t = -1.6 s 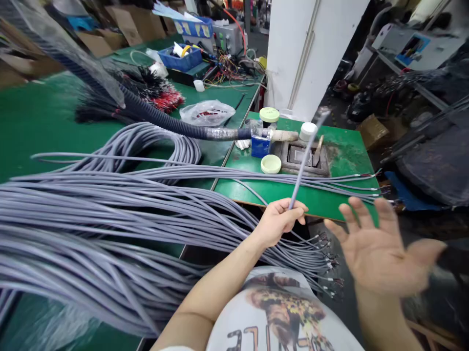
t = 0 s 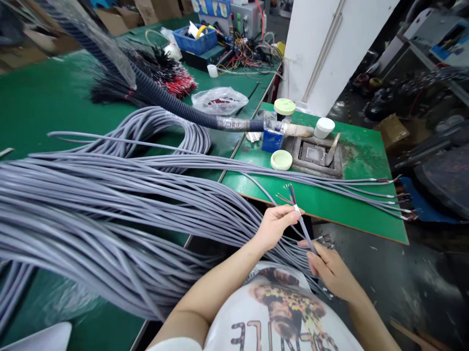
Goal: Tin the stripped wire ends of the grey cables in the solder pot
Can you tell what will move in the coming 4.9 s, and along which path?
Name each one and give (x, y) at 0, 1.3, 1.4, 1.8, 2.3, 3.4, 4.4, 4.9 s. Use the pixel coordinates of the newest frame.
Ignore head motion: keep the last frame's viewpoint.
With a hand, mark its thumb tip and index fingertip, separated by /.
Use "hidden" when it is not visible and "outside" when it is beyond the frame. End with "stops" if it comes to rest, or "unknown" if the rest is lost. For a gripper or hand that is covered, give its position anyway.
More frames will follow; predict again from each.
left hand: (299, 213)/(303, 213) (304, 217)/(290, 221) (304, 218)/(291, 222) (294, 214)/(294, 213) (295, 223)/(292, 221) (291, 232)/(286, 227) (294, 227)/(291, 229) (293, 228)/(289, 227)
right hand: (309, 254)/(299, 247) (301, 234)/(296, 246) (303, 232)/(298, 239) (305, 236)/(297, 241) (304, 235)/(296, 243) (302, 237)/(295, 247) (299, 239)/(296, 247) (297, 239)/(295, 249)

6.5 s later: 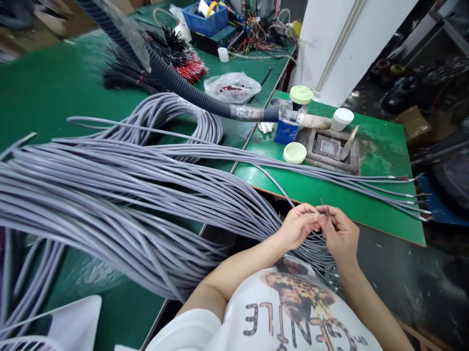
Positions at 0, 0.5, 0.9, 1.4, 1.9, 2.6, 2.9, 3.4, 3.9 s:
grey cable with stripped wire ends: (274, 182) (265, 172) (264, 172) (265, 173) (268, 176) (268, 176) (268, 175) (266, 172) (272, 178)
left hand: (320, 217)/(316, 216) (295, 187)/(294, 189) (295, 196)/(298, 195) (295, 196)/(298, 194) (295, 196)/(299, 196) (295, 196)/(299, 195) (295, 197)/(299, 196) (300, 197)/(303, 196) (314, 194)/(317, 196)
right hand: (319, 218)/(318, 210) (318, 154)/(321, 160) (300, 146)/(303, 150) (324, 137)/(326, 140) (339, 144)/(341, 147) (337, 145)/(338, 148) (337, 144)/(339, 148) (340, 173)/(343, 182) (315, 204)/(317, 205)

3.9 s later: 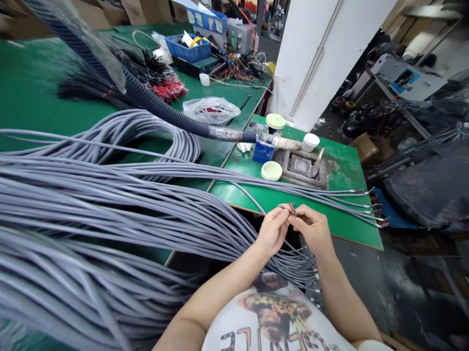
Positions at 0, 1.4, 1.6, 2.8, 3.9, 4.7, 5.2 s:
grey cable with stripped wire ends: (249, 196) (251, 198) (251, 197) (245, 193) (240, 188) stops
left hand: (287, 210)/(291, 211) (293, 232)/(298, 236) (284, 226)/(290, 230) (273, 212)/(278, 217) (255, 199)/(259, 197) (258, 200)/(260, 199) unknown
right hand: (289, 219)/(291, 219) (296, 206)/(296, 215) (309, 205)/(306, 205) (284, 234)/(270, 229) (283, 149)/(282, 153) (278, 150)/(278, 155) (268, 153)/(271, 156)

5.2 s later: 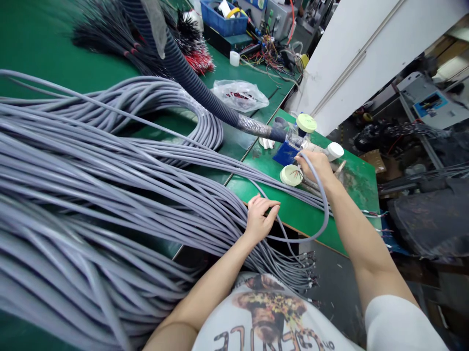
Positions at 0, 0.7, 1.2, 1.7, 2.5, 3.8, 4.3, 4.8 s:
grey cable with stripped wire ends: (258, 188) (258, 188) (257, 189) (256, 190) (256, 189) (262, 188) (269, 202) (271, 204)
right hand: (296, 158)/(297, 162) (315, 153)/(313, 158) (346, 160)/(342, 163) (339, 161)/(336, 165) (340, 163)/(336, 166) (344, 207)/(337, 196) (317, 277)/(303, 270) (320, 267)/(315, 263)

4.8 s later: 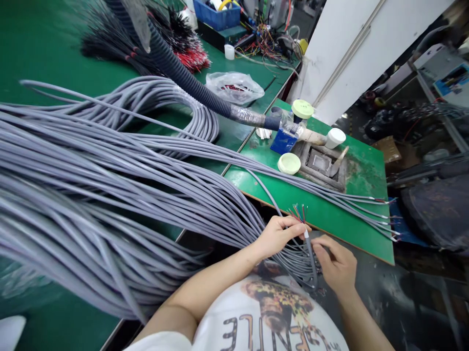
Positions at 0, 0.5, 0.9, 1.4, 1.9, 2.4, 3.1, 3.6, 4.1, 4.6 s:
grey cable with stripped wire ends: (265, 189) (262, 186) (263, 186) (262, 185) (262, 185) (256, 178) (258, 180) (257, 182) (257, 182) (258, 176)
left hand: (307, 227)/(308, 238) (299, 218)/(296, 219) (297, 215)/(295, 218) (296, 214)/(294, 218) (300, 211)/(298, 214) (285, 199)/(286, 199) stops
right hand: (314, 249)/(308, 244) (302, 236)/(296, 242) (302, 231)/(297, 229) (299, 215)/(299, 222) (302, 206)/(303, 213) (306, 165)/(310, 173) (305, 159)/(308, 165) (330, 161)/(331, 166) (327, 162)/(329, 166) (330, 191)/(333, 200)

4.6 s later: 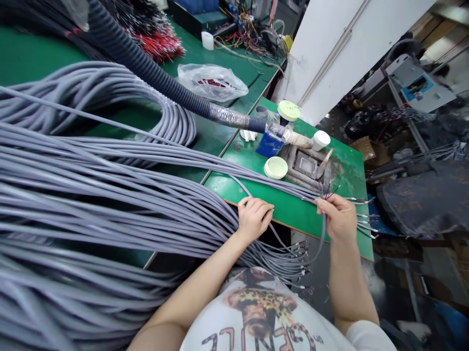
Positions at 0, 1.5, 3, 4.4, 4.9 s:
grey cable with stripped wire ends: (242, 185) (248, 199) (253, 201) (252, 196) (253, 199)
left hand: (271, 210)/(274, 209) (289, 228)/(284, 231) (305, 266)/(306, 250) (289, 231)/(283, 229) (295, 238)/(289, 238)
right hand: (317, 200)/(320, 209) (284, 234)/(290, 246) (349, 258)/(344, 240) (287, 259)/(277, 257) (295, 236)/(286, 229)

